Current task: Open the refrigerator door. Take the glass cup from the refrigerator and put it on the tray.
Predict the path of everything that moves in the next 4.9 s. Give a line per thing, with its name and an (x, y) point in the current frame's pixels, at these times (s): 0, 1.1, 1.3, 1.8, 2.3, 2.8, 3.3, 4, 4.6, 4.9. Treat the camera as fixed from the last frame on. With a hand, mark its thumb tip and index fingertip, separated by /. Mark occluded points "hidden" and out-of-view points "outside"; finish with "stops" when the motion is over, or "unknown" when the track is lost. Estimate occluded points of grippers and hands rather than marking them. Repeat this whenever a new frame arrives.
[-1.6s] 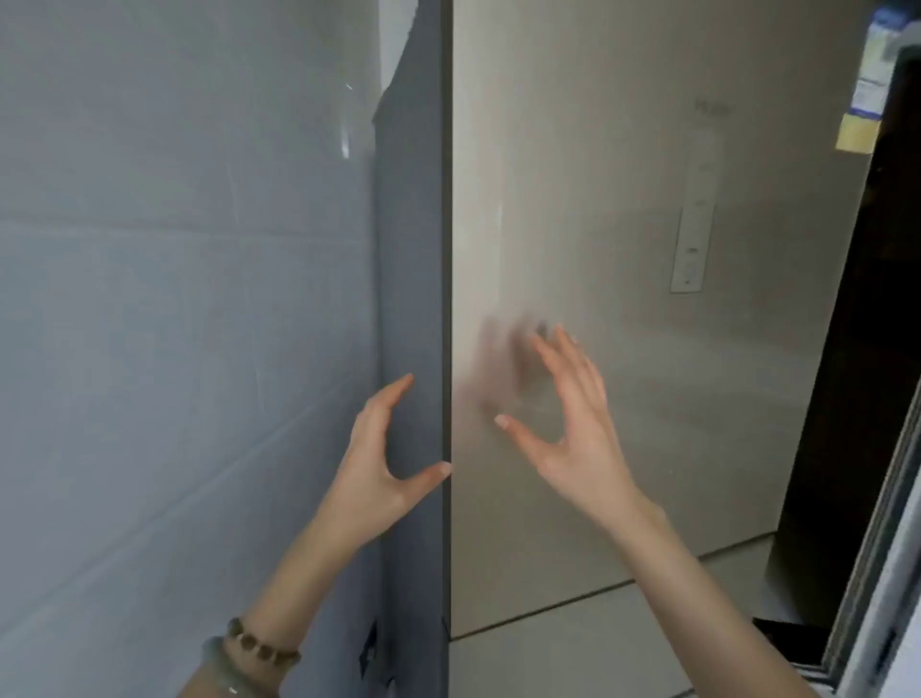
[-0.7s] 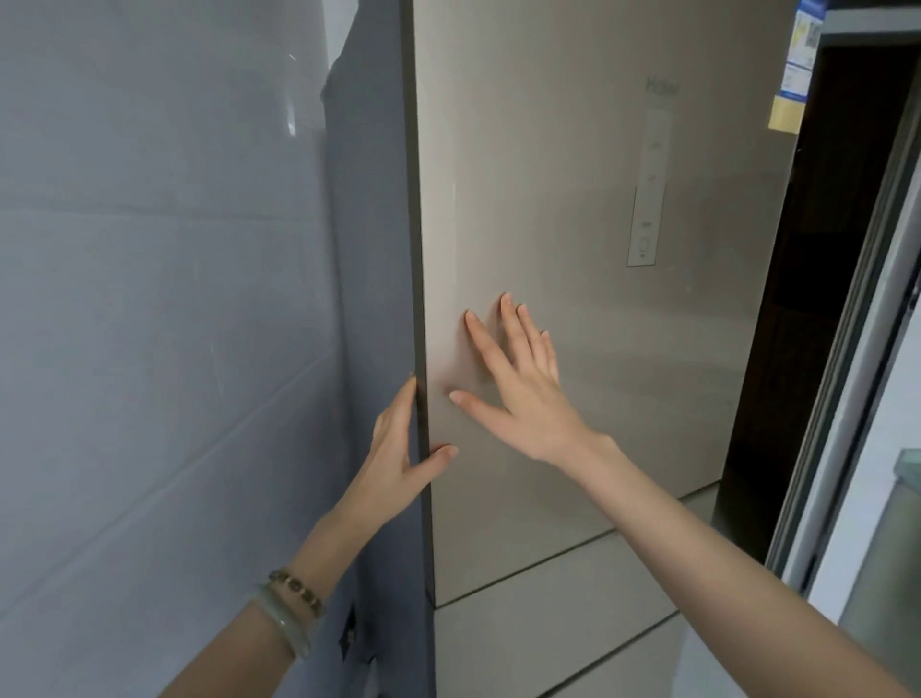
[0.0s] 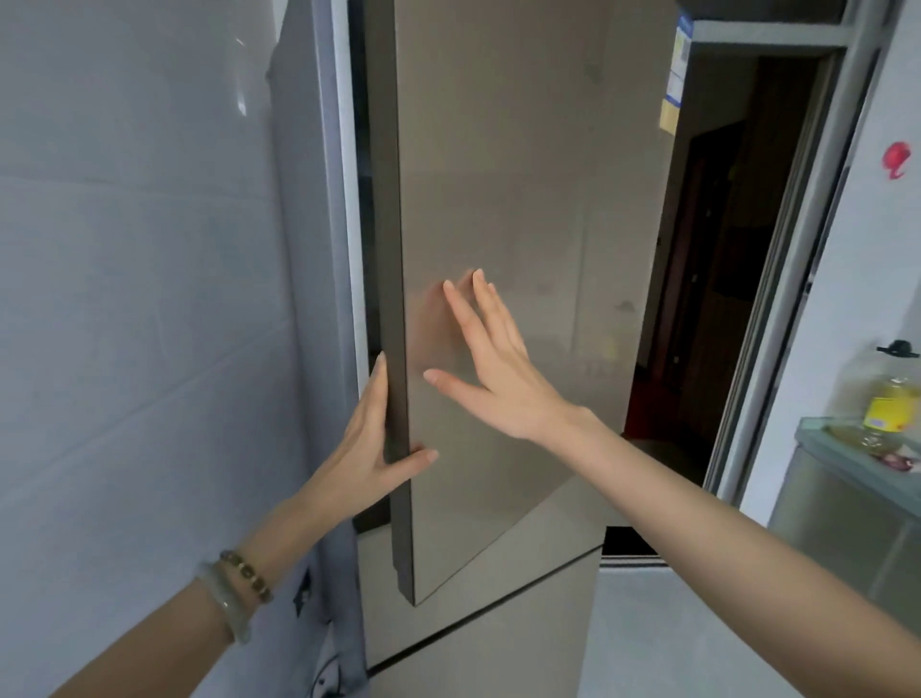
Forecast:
beige upper refrigerator door: (532, 245) (787, 285) (806, 285) (819, 286) (819, 286) (811, 281) (828, 283) (837, 280) stops
clear glass cup: hidden hidden (908, 451) (908, 451) (908, 451) (908, 451) (908, 451) (908, 451) (908, 451) (913, 420)
left hand: (440, 443)/(385, 350) (812, 634)/(769, 489) (847, 653)/(802, 503) (752, 564)/(728, 456) (758, 539)/(773, 467) (820, 515)/(832, 455) (859, 488)/(855, 435) (850, 464)/(846, 423) (851, 466)/(851, 424) (860, 470)/(859, 425)
right hand: (427, 369)/(448, 283) outside outside (835, 564)/(835, 506) (888, 563)/(888, 535) outside outside outside (916, 450)/outside (871, 424)/(899, 402)

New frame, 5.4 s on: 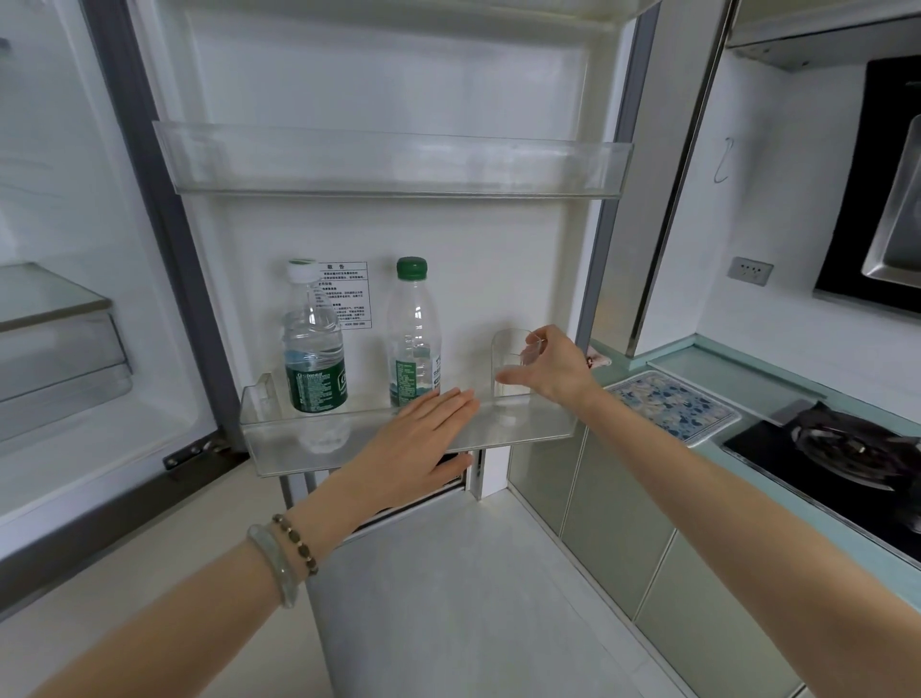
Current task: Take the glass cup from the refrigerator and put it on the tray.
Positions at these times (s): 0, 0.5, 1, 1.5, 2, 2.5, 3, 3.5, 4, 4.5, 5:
clear glass cup: (514, 374) (511, 316) (579, 391) (709, 488) (810, 440) (806, 393) (741, 347) (702, 326) (682, 318) (658, 351) (644, 363)
left hand: (474, 452)/(477, 393) (467, 367)/(495, 398) (522, 395)/(578, 441) (637, 481)/(684, 536) (736, 453)/(762, 485) (741, 403)/(763, 432) (696, 365)/(715, 383) (666, 344)/(684, 358) (647, 318)/(659, 336) (640, 340)/(651, 355) (632, 349)/(643, 361)
right hand: (493, 373)/(526, 346) (491, 312)/(526, 277) (559, 389)/(594, 337) (690, 493)/(732, 435) (794, 443)/(816, 406) (793, 398)/(809, 368) (734, 350)/(745, 328) (697, 327)/(708, 311) (671, 333)/(679, 320) (648, 362)/(659, 353) (633, 371)/(647, 363)

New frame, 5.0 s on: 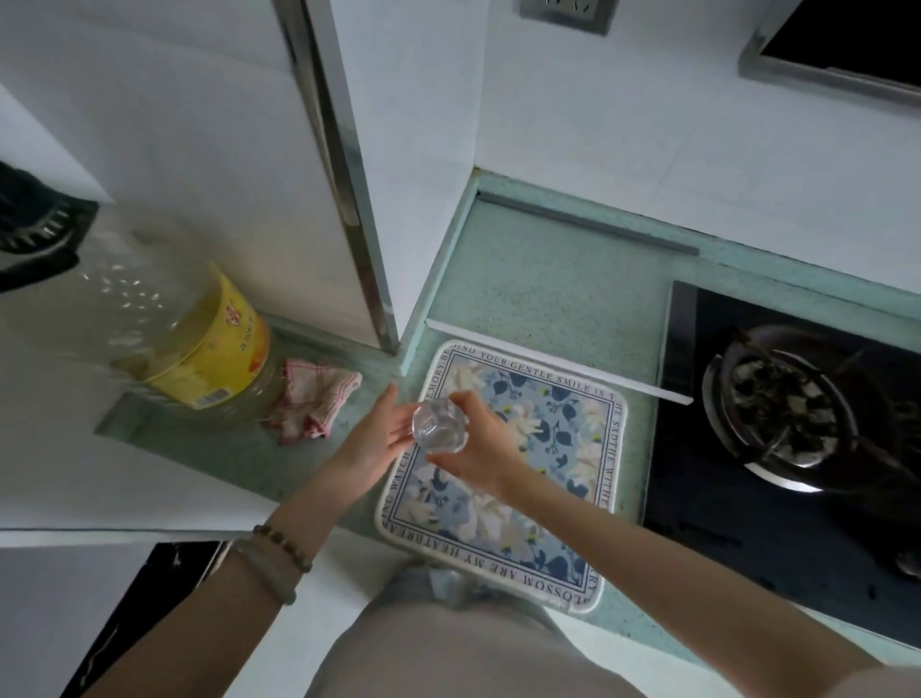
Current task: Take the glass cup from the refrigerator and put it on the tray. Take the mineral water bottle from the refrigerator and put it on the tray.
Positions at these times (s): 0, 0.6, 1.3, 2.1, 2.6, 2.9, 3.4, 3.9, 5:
left hand: (394, 385)/(433, 408) (446, 376)/(444, 388) (649, 382)/(635, 161) outside unknown
right hand: (424, 458)/(440, 404) (441, 441)/(447, 378) (732, 372)/(912, 253) outside unknown

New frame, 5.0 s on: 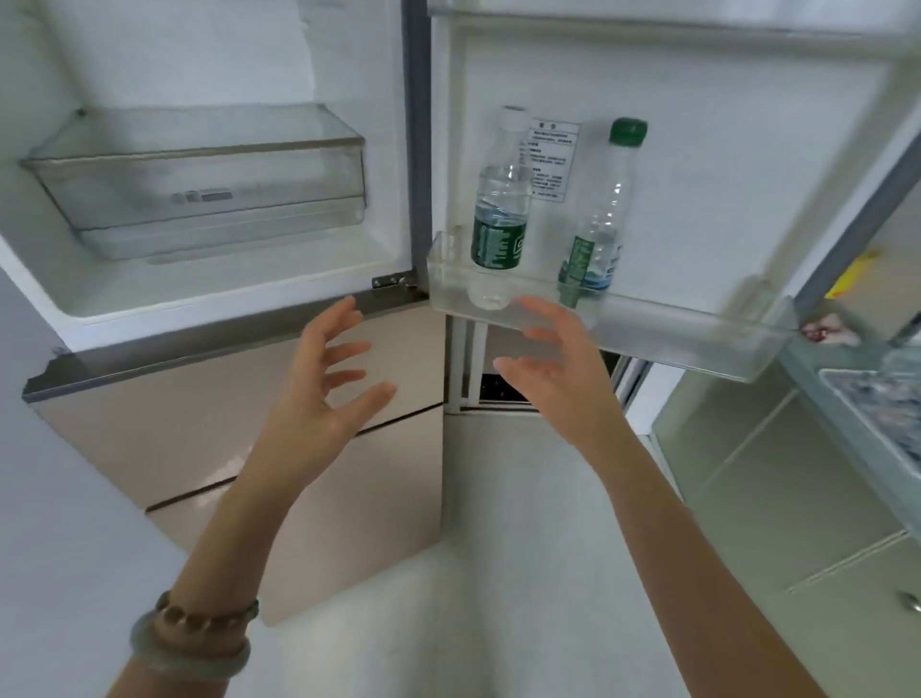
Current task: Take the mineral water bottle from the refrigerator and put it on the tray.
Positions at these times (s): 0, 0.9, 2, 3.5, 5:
water bottle with green cap: (599, 230) (599, 230) (670, 129) outside outside
left hand: (393, 388)/(358, 301) (553, 266)/(544, 184) (574, 288)/(586, 207) (908, 515)/outside outside
right hand: (495, 359)/(515, 298) (581, 227)/(635, 181) (624, 159)/(697, 89) outside outside

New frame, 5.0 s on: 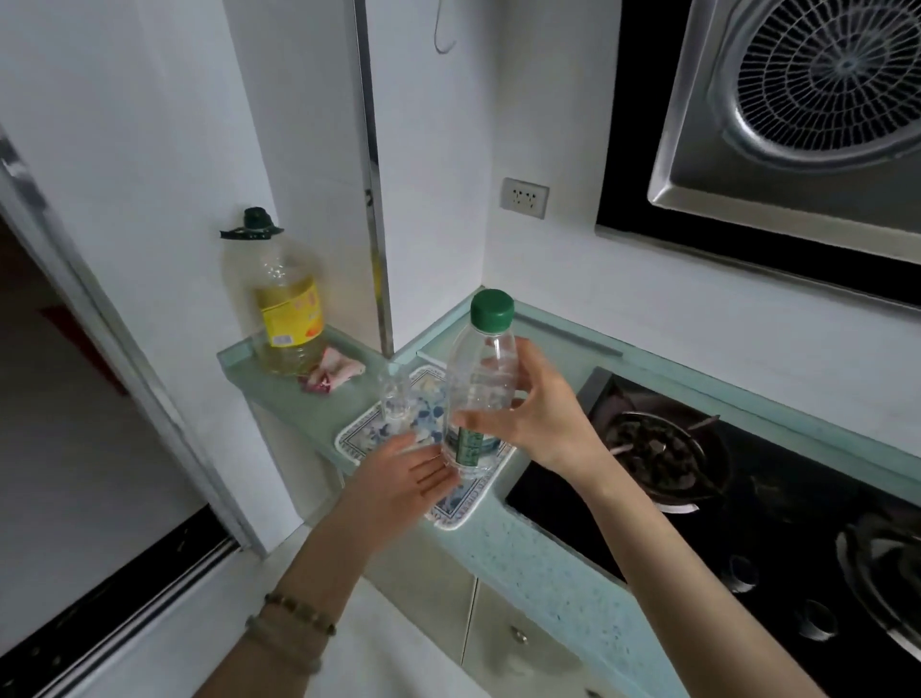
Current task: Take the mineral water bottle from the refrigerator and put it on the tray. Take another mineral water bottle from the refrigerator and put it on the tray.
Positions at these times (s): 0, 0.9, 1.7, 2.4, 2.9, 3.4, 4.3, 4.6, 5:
water bottle with green cap: (479, 386) (450, 385) (452, 418) (443, 410) stops
left hand: (433, 436)/(446, 457) (421, 407)/(429, 421) (419, 416)/(426, 428) (417, 316)/(423, 295) (481, 307)/(492, 249) (638, 388)/(688, 300) unknown
right hand: (456, 420)/(486, 342) (429, 386)/(451, 348) (423, 411)/(451, 380) (432, 333)/(480, 301) (506, 324)/(580, 283) (682, 418)/(848, 389) unknown

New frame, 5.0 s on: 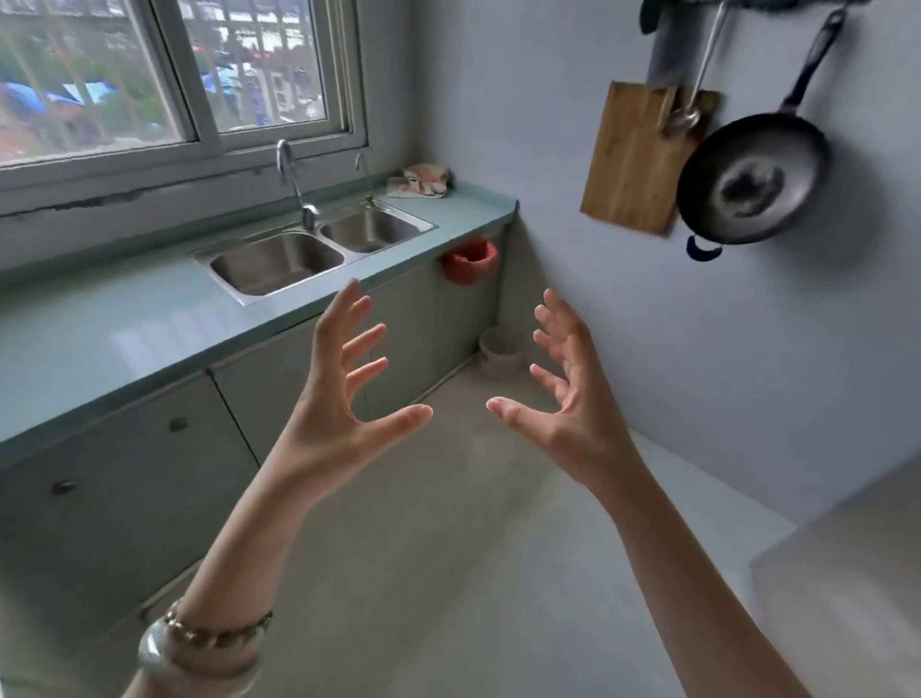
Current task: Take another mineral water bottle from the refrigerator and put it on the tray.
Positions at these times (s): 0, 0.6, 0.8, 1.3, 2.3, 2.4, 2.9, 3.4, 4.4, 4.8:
left hand: (427, 417)/(360, 283) (615, 338)/(603, 240) (678, 308)/(675, 218) (816, 290)/(832, 207) outside outside outside outside outside outside
right hand: (486, 403)/(544, 294) (669, 351)/(753, 287) (730, 322)/(823, 266) (864, 305)/outside outside outside outside unknown

